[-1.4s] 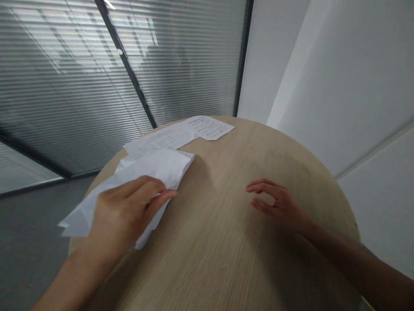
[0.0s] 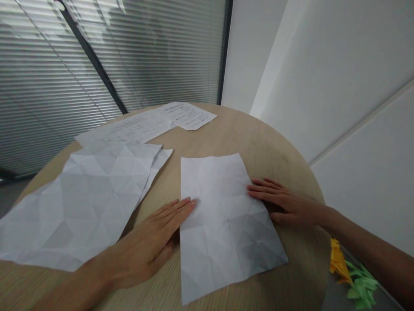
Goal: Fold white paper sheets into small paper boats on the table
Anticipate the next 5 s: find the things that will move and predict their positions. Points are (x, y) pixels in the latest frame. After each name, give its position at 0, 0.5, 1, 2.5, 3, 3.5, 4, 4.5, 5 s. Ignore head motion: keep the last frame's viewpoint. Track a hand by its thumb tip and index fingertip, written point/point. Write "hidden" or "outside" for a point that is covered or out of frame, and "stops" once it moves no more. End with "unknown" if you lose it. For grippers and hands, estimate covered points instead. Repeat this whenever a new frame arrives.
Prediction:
white paper sheet: (225, 216) (223, 200) (224, 182) (216, 200) (209, 203) (206, 195) (204, 184) stops
left hand: (172, 242)/(196, 207) (183, 206)/(193, 190) (196, 205)/(222, 186) (208, 251)/(216, 214) (198, 237)/(201, 211) (186, 214)/(192, 215) (186, 200)/(191, 179) (192, 204)/(200, 189) (190, 206)/(196, 186)
right hand: (267, 217)/(249, 195) (254, 196)/(253, 199) (245, 184)/(244, 153) (224, 279)/(211, 212) (250, 253)/(217, 198) (236, 214)/(221, 197) (223, 187)/(225, 158) (205, 198)/(196, 177) (216, 186)/(213, 161)

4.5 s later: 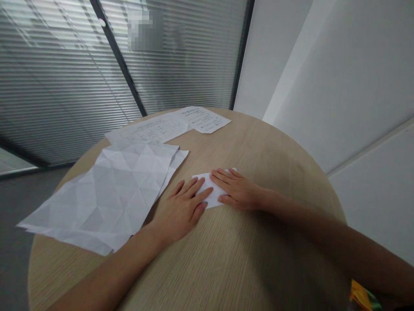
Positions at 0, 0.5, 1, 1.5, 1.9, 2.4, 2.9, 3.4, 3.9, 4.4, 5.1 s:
white paper sheet: (217, 188) (219, 187) (222, 190) (221, 190) (215, 184) (210, 182) (206, 182) (208, 188) (212, 191) (211, 192) (210, 194)
left hand: (205, 204)/(213, 190) (203, 205)/(209, 187) (203, 204)/(203, 179) (202, 204)/(200, 177) (202, 205)/(208, 203) (208, 213)/(214, 210) (209, 217)/(215, 212) (205, 231)/(227, 219) (195, 199)/(203, 182) (216, 214)/(206, 205) (219, 220)/(215, 202)
right hand: (217, 199)/(209, 178) (228, 188)/(226, 163) (220, 185)/(221, 167) (220, 179)/(217, 180) (239, 200)/(238, 205) (237, 205)/(230, 203) (229, 193)/(223, 180) (227, 197)/(227, 196) (226, 207)/(225, 197) (225, 198)/(227, 200) (224, 195)/(219, 176)

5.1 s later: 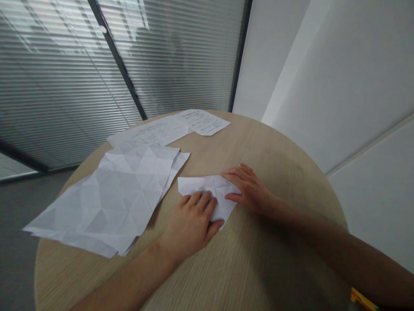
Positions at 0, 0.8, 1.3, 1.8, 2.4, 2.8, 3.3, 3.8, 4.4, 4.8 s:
white paper sheet: (212, 195) (215, 196) (214, 195) (217, 195) (219, 172) (218, 193) (218, 187) stops
left hand: (221, 221)/(216, 203) (219, 221)/(212, 196) (215, 220)/(196, 197) (215, 220)/(204, 197) (204, 207)/(210, 203) (214, 215)/(214, 199) (203, 200)/(207, 196) (198, 197)/(212, 186) (202, 203)/(203, 196) (214, 206)/(208, 191)
right hand: (225, 196)/(220, 177) (238, 204)/(221, 197) (238, 192)/(245, 194) (236, 193)/(229, 169) (254, 182)/(247, 186) (244, 198)/(242, 203) (236, 197)/(243, 201) (237, 187)/(229, 179) (245, 196)/(237, 195) (241, 183)/(235, 183)

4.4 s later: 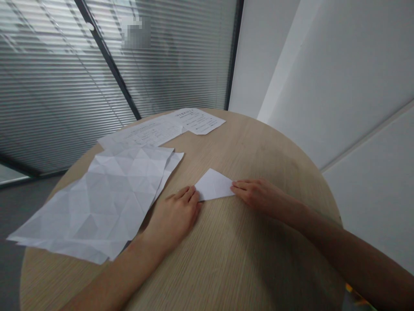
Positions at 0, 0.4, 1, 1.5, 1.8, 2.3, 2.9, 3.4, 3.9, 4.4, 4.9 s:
white paper sheet: (213, 187) (213, 185) (203, 174) (214, 181) (218, 184) (213, 196) (214, 198) (214, 200) (216, 200) (214, 196) (213, 186)
left hand: (197, 204)/(199, 197) (210, 206)/(203, 191) (207, 189)/(212, 193) (208, 198)/(214, 184) (203, 197)/(205, 191) (188, 194)/(196, 189) (201, 207)/(211, 198) (198, 210)/(208, 210) (214, 214)/(214, 201) (226, 228)/(219, 211) (200, 190)/(193, 177)
right hand: (242, 195)/(233, 194) (236, 182)/(231, 182) (212, 200)/(205, 184) (210, 200)/(211, 185) (223, 187)/(230, 187) (232, 186)/(225, 185) (226, 204)/(229, 204) (225, 208)/(220, 212) (232, 211)/(230, 215) (232, 197)/(225, 184) (226, 199)/(225, 181)

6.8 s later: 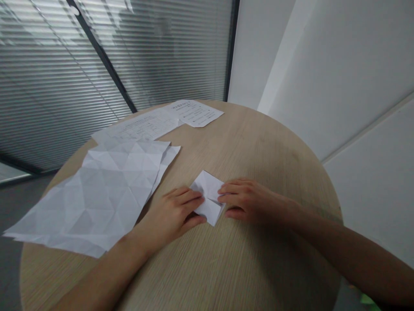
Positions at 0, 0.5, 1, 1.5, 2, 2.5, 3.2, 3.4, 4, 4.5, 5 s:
white paper sheet: (209, 197) (209, 197) (210, 197) (211, 199) (212, 199) (210, 183) (211, 191) (211, 191) (212, 192) (212, 202) (214, 201)
left hand: (206, 219)/(206, 205) (198, 207)/(203, 203) (193, 192)/(201, 183) (199, 195)/(205, 185) (199, 195)/(207, 183) (191, 195)/(200, 195) (195, 193)/(203, 189) (196, 192)/(198, 189) (195, 192)/(198, 182) (203, 204)/(198, 202) (215, 216)/(205, 195)
right hand: (226, 214)/(218, 206) (221, 211)/(217, 199) (222, 186)/(216, 175) (222, 190)/(215, 180) (224, 192)/(221, 187) (230, 182)/(231, 191) (223, 186)/(222, 183) (224, 186)/(220, 175) (224, 186)/(224, 187) (223, 200)/(222, 202) (219, 206)/(212, 188)

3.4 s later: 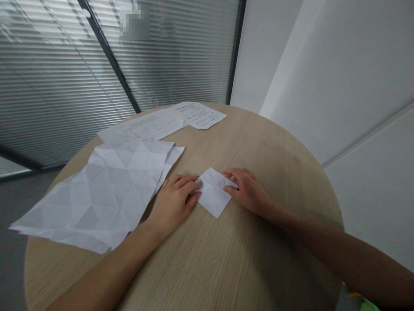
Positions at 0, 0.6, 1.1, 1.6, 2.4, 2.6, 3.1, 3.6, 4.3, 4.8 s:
white paper sheet: (213, 192) (214, 193) (214, 202) (217, 202) (214, 189) (215, 191) (217, 184) (217, 184) (222, 194) (213, 199)
left hand: (199, 193)/(201, 190) (198, 193)/(201, 182) (205, 204)/(201, 203) (217, 216)/(208, 196) (201, 189)/(206, 177) (200, 187)/(203, 182) (220, 202)/(213, 190) (216, 198)/(211, 186) (213, 198)/(217, 185) (199, 197)/(206, 195)
right hand: (227, 187)/(222, 176) (226, 187)/(226, 188) (225, 201)/(224, 203) (221, 207)/(214, 189) (216, 190)/(226, 194) (218, 188)/(228, 195) (220, 184)/(229, 191) (214, 196)/(215, 182) (221, 191)/(222, 182) (222, 194)/(216, 195)

